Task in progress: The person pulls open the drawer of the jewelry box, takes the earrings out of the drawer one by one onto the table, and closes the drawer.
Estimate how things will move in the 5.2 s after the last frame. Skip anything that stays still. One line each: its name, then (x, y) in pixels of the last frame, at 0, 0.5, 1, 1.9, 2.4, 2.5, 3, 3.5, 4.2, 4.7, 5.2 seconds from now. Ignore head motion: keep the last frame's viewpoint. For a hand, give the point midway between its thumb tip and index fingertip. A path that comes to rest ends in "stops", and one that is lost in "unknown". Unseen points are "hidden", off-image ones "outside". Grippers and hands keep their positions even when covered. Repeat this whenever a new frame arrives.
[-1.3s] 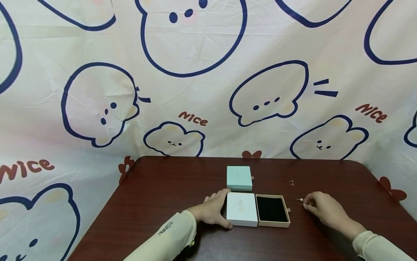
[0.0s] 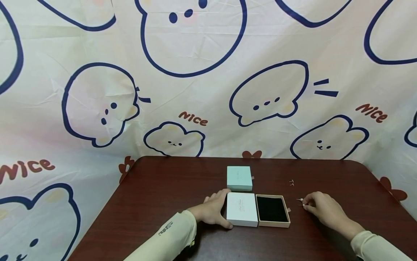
right hand: (300, 206) (300, 207) (300, 206) (300, 206) (300, 206) (301, 206) (301, 205) (298, 203) (293, 203) (290, 205) (287, 207)

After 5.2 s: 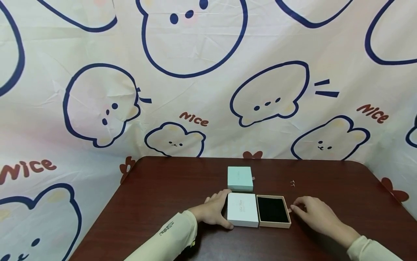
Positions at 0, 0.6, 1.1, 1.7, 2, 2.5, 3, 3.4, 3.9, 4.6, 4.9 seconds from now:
right hand: (288, 208) (285, 209) (283, 209) (281, 212) (281, 214) (279, 213) (278, 213) (277, 214) stops

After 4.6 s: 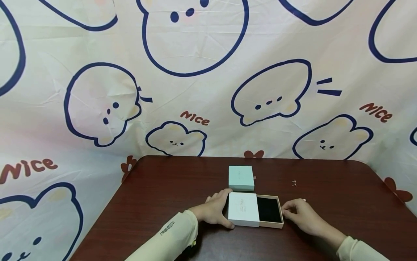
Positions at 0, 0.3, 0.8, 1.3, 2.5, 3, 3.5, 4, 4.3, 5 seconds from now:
right hand: (275, 213) (275, 213) (274, 213) (274, 213) (272, 213) (271, 213) (269, 212) (267, 212) stops

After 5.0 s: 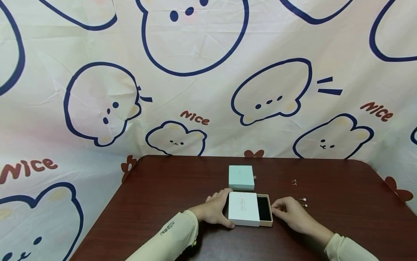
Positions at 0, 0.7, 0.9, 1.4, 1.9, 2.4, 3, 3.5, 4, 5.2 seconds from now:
right hand: (265, 211) (265, 211) (264, 211) (263, 211) (263, 210) (262, 211) (260, 210) (259, 210) (258, 210) (254, 210)

